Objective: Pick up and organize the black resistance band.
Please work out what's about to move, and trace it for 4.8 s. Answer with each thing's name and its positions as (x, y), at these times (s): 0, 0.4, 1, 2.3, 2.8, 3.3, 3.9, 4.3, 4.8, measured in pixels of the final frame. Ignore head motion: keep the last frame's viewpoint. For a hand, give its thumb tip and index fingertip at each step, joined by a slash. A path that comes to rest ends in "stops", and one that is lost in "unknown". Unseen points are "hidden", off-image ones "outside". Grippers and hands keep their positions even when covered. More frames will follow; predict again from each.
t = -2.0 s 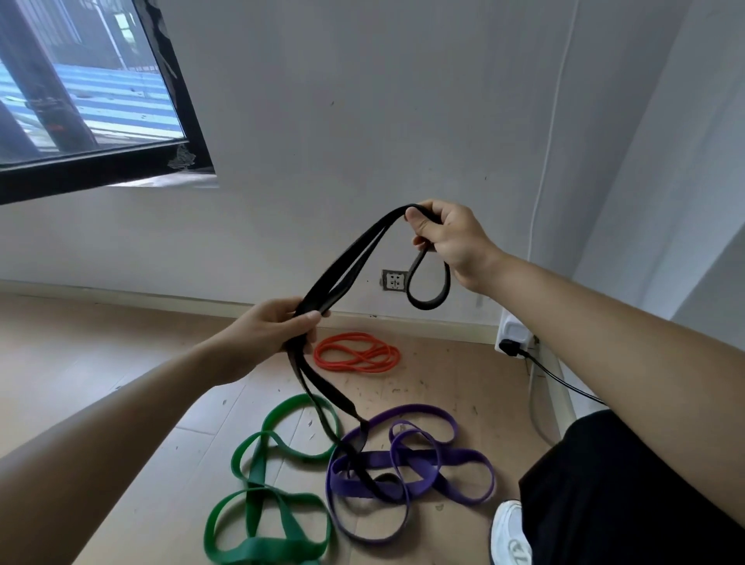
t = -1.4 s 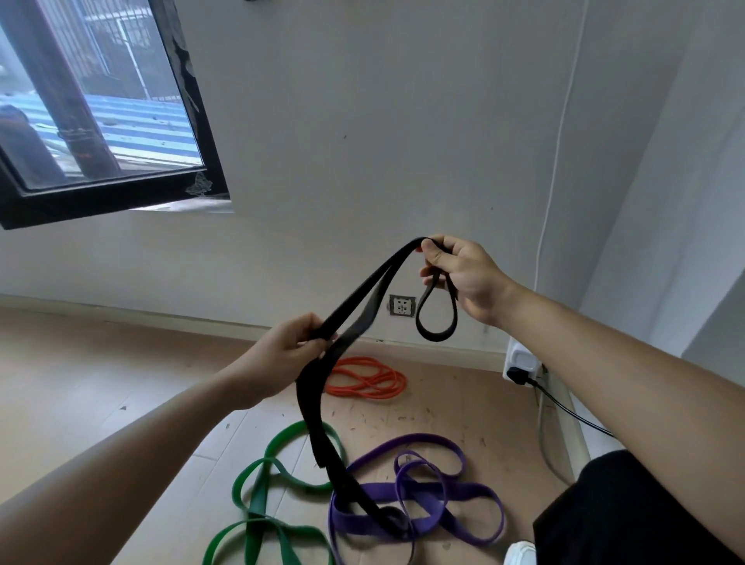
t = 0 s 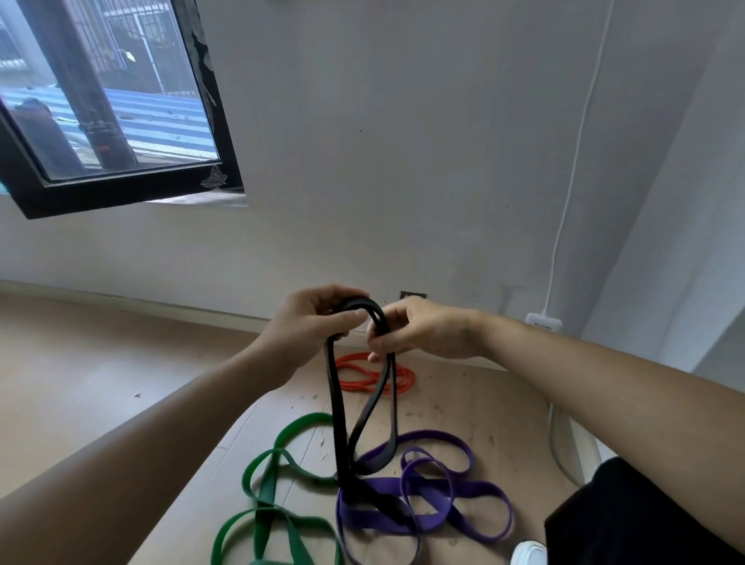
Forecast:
black resistance band: (338, 384) (337, 320) (349, 278) (352, 296) (374, 302) (376, 255) (401, 261) (419, 279) (469, 274)
left hand: (362, 315)/(367, 299) (349, 331)/(353, 323) (324, 321)/(343, 307) (359, 316)/(351, 330) (364, 303)/(369, 313) (345, 300)/(347, 317) (350, 374)/(355, 367) (347, 424)/(348, 415) (331, 400)/(322, 394)
right hand: (370, 349)/(366, 348) (372, 276)/(366, 286) (429, 240)/(422, 252) (373, 285)/(369, 295) (374, 331)/(377, 330) (401, 263)/(402, 271) (425, 238)/(424, 252) (460, 232)/(463, 248) (490, 245)/(499, 260)

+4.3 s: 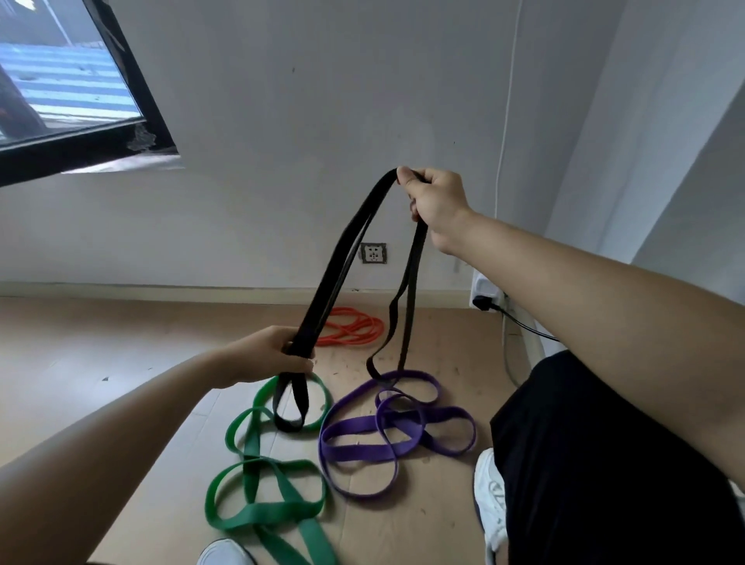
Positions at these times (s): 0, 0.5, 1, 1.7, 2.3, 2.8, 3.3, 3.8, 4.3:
black resistance band: (363, 221) (412, 212) (426, 199) (371, 201) (374, 300) (322, 241) (311, 231) (309, 226) (322, 309)
left hand: (309, 369)/(310, 361) (288, 348)/(282, 345) (250, 324)/(245, 315) (279, 351)/(282, 341) (343, 264)/(342, 249) (303, 244)/(304, 236) (308, 267)/(309, 257) (304, 258)/(305, 248) (350, 275)/(344, 252)
right hand: (400, 170)/(405, 186) (432, 181)/(442, 195) (447, 179)/(456, 196) (388, 188)/(386, 192) (331, 254)/(332, 255) (331, 275)/(329, 265) (327, 235)/(317, 217) (319, 237)/(316, 229) (315, 198)/(312, 192)

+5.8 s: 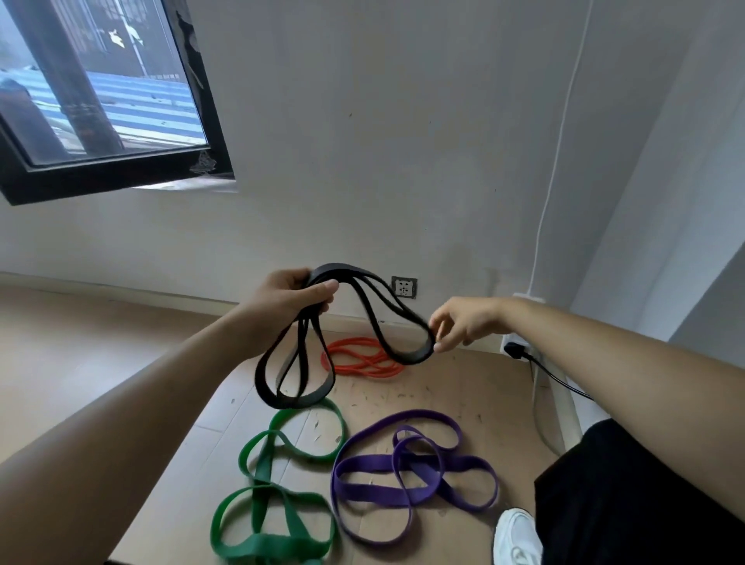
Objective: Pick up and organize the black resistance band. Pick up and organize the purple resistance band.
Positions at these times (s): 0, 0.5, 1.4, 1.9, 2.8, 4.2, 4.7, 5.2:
black resistance band: (343, 274) (350, 286) (364, 326) (347, 303) (376, 378) (404, 396) (416, 392) (416, 392)
purple resistance band: (407, 466) (407, 466) (407, 466) (407, 466) (407, 466) (407, 466) (405, 467) (419, 496)
left hand: (335, 287)/(335, 292) (349, 295)/(356, 295) (352, 296)/(350, 296) (332, 255)/(332, 263) (330, 372)/(331, 375) (370, 406)/(367, 397) (361, 449)/(358, 427) (367, 498)/(369, 494)
right hand: (436, 350)/(430, 343) (359, 303)/(353, 287) (358, 301)/(354, 280) (299, 329)/(337, 267) (392, 404)/(378, 385) (417, 414)/(396, 370) (428, 419)/(429, 409) (444, 452)/(442, 443)

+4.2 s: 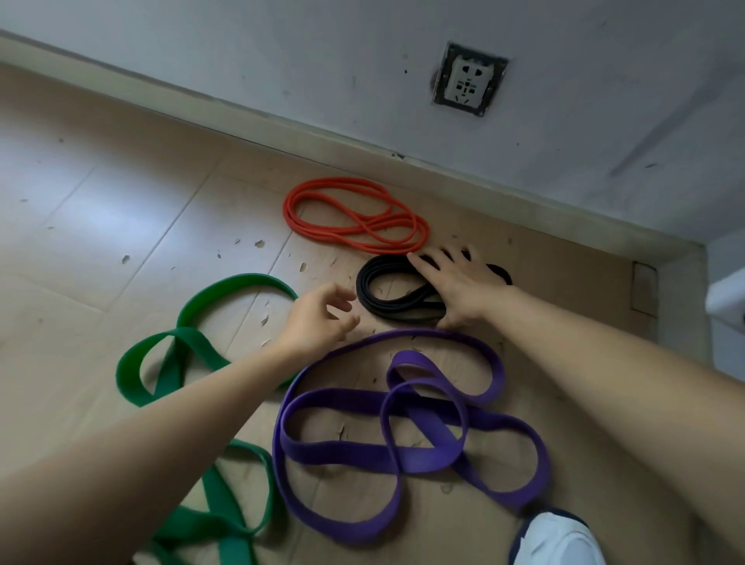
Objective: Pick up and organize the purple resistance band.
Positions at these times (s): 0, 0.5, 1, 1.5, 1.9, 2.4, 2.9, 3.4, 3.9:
black resistance band: (417, 297) (442, 299) stops
purple resistance band: (402, 414) (400, 415) (415, 465) outside hidden hidden hidden hidden hidden
left hand: (357, 314)/(353, 296) (331, 387)/(331, 345) (331, 472)/(336, 455) (245, 536)/(232, 518) unknown
right hand: (434, 329)/(411, 250) (452, 348)/(458, 329) (471, 411)/(468, 390) (507, 512)/(494, 482) unknown

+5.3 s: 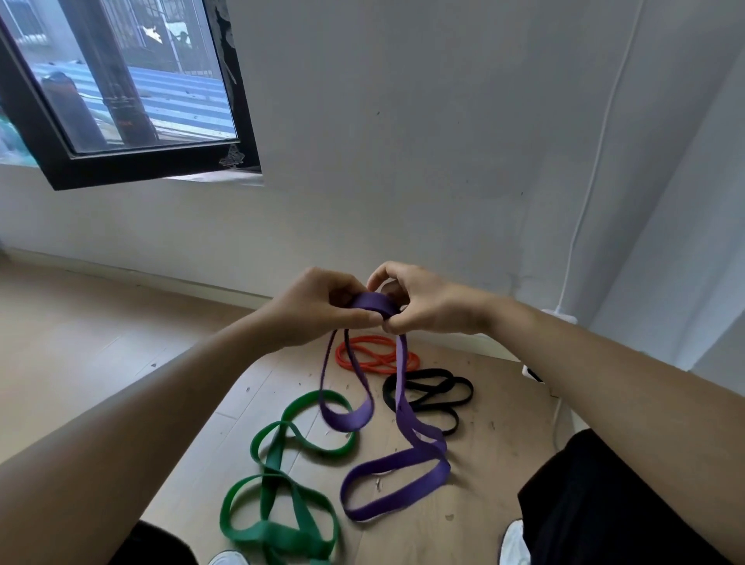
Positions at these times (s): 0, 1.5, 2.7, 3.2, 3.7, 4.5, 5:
purple resistance band: (398, 344) (378, 285) (380, 271) (394, 324) (395, 280) (426, 304) (417, 308)
left hand: (379, 318)/(374, 304) (373, 288)/(371, 278) (381, 285)/(375, 267) (351, 268)/(352, 258) (374, 284)/(370, 265) (448, 330)/(441, 304) (401, 358)/(394, 340)
right hand: (384, 329)/(369, 295) (370, 307)/(367, 270) (385, 302)/(377, 265) (380, 253)/(376, 241) (372, 239)/(368, 223) (450, 178)/(443, 175) (507, 233)/(500, 213)

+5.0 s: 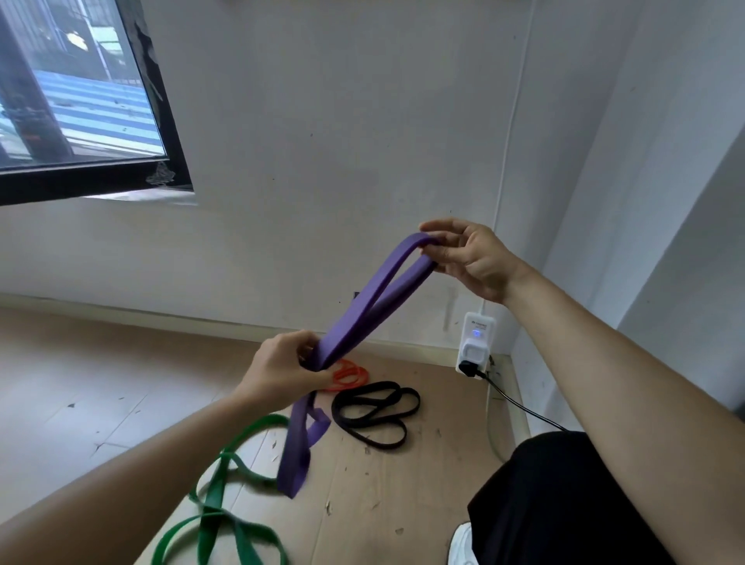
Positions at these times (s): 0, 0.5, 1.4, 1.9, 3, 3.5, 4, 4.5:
purple resistance band: (347, 328) (327, 328) (320, 324) (315, 321) (307, 365) (346, 398) (374, 492) (373, 503)
left hand: (333, 379)/(325, 361) (282, 371)/(287, 353) (322, 325)/(323, 307) (326, 348)/(311, 331) (315, 337)/(314, 332) (322, 373)/(323, 375) (349, 460)/(348, 468) (343, 469)/(334, 468)
right hand: (426, 253)/(420, 234) (437, 297)/(428, 274) (318, 344)/(311, 311) (338, 333)/(331, 313) (343, 360)/(342, 348) (341, 414)/(343, 404) (371, 481)/(372, 476) (375, 479)/(379, 460)

